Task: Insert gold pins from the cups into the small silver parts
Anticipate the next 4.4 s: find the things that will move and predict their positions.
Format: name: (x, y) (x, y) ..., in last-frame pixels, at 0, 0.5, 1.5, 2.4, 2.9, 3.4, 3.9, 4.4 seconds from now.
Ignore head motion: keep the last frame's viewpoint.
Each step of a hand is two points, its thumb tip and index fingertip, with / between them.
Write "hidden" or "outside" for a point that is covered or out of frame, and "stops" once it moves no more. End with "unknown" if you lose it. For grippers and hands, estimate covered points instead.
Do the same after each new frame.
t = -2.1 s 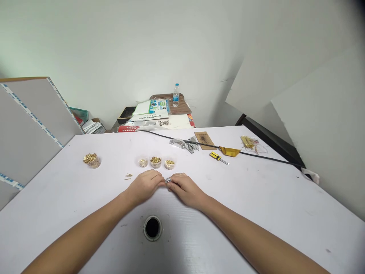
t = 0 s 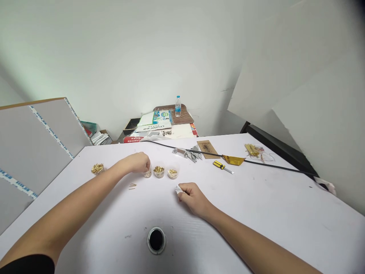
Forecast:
small silver metal part: (179, 190) (172, 185) (171, 188) (172, 187) (172, 187) (172, 189) (171, 192) (172, 193)
thin gold pin: (148, 170) (159, 177) (166, 189) (168, 189) (168, 189) (169, 191) stops
left hand: (146, 171)/(147, 171) (154, 177)/(156, 182) (163, 191)/(164, 191) (165, 190)/(166, 192) (164, 191)/(166, 192) (164, 192)/(165, 194) (164, 194)/(164, 198) (165, 194)/(165, 198)
right hand: (178, 194)/(185, 199) (171, 187)/(174, 196) (168, 190)/(176, 198) (168, 188)/(174, 197) (168, 188)/(175, 197) (170, 191)/(176, 200) (170, 194)/(176, 202) (171, 194)/(174, 202)

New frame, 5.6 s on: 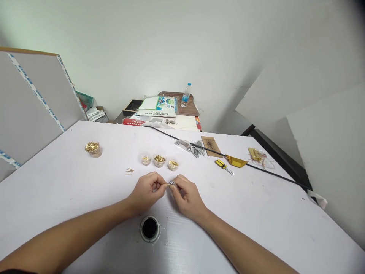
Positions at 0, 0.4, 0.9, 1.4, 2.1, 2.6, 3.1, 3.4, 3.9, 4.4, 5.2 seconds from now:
small silver metal part: (172, 183) (172, 184) (172, 184) (172, 184) (172, 184) (172, 184) (169, 183) (170, 182) (173, 177) (174, 179) (177, 177)
left hand: (164, 185)/(163, 188) (164, 186)/(163, 188) (164, 185)/(162, 189) (164, 186)/(163, 189) (164, 186)/(164, 189) (164, 187)/(165, 190) (162, 183)/(164, 186) (163, 184)/(165, 185) (159, 189)/(160, 191) (152, 148)/(156, 149) (161, 158)/(163, 160)
right hand: (171, 185)/(174, 194) (171, 185)/(173, 193) (171, 185)/(174, 193) (171, 186)/(176, 194) (171, 186)/(177, 196) (169, 186)/(178, 195) (169, 184)/(167, 188) (169, 184)/(167, 189) (172, 180)/(180, 190) (170, 181)/(181, 191) (173, 179)/(166, 184)

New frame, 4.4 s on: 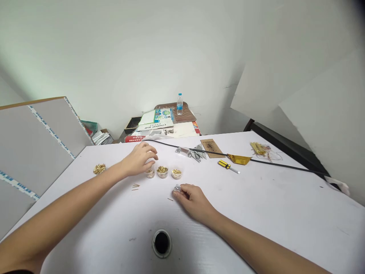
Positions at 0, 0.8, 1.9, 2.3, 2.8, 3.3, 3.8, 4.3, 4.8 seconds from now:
gold pin sleeve: hidden (165, 169) (172, 192) (174, 192) (173, 193) (174, 193) (173, 192) hidden hidden
left hand: (153, 161)/(156, 161) (164, 169)/(166, 171) (168, 192)/(170, 194) (168, 192)/(168, 196) (170, 193)/(171, 197) (171, 193)/(173, 196) (172, 195)/(172, 197) (146, 167)/(148, 170) unknown
right hand: (174, 191)/(186, 200) (176, 188)/(171, 194) (173, 192)/(172, 199) (173, 193)/(174, 201) (173, 193)/(174, 201) (174, 193)/(173, 202) (173, 194)/(181, 205) (174, 195)/(186, 204) (176, 197)/(188, 203)

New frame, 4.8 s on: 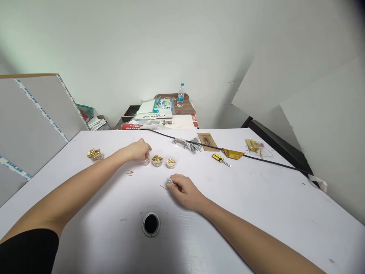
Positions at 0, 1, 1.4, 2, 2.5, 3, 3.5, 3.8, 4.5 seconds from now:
right hand: (168, 184)/(178, 190) (171, 176)/(173, 184) (161, 183)/(159, 188) (162, 183)/(166, 191) (163, 181)/(164, 188) (166, 176)/(167, 183) (166, 176)/(168, 184) (167, 176)/(170, 184) (168, 180)/(172, 188)

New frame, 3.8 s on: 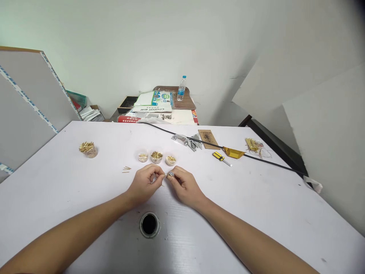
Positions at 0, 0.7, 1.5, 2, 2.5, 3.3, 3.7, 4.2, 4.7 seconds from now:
small silver metal part: (171, 174) (170, 177) (170, 179) (172, 179) (173, 177) (171, 184) (170, 182) (171, 182) (172, 178)
thin gold pin: (165, 175) (165, 178) (166, 179) (168, 178) (167, 178) (168, 181) (167, 181) (167, 182) (167, 178)
left hand: (161, 175)/(162, 178) (161, 179)/(162, 181) (162, 179)/(163, 181) (166, 178)/(165, 179) (167, 178)/(165, 179) (165, 180)/(164, 183) (163, 181)/(163, 185) (163, 183)/(165, 186) (163, 180)/(166, 181)
right hand: (168, 175)/(170, 184) (169, 179)/(173, 188) (170, 180)/(172, 187) (171, 180)/(173, 187) (169, 178)/(173, 186) (173, 184)/(170, 188) (170, 182)/(173, 190) (169, 183)/(171, 191) (170, 179)/(172, 187)

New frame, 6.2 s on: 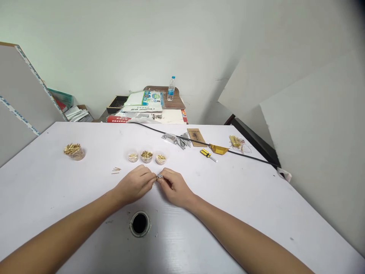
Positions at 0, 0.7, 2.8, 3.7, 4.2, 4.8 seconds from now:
thin gold pin: (157, 177) (154, 177) (150, 180) stops
right hand: (159, 178)/(165, 186) (160, 176)/(166, 184) (157, 177)/(167, 184) (156, 175)/(160, 183) (155, 179)/(157, 188) (161, 177)/(173, 182)

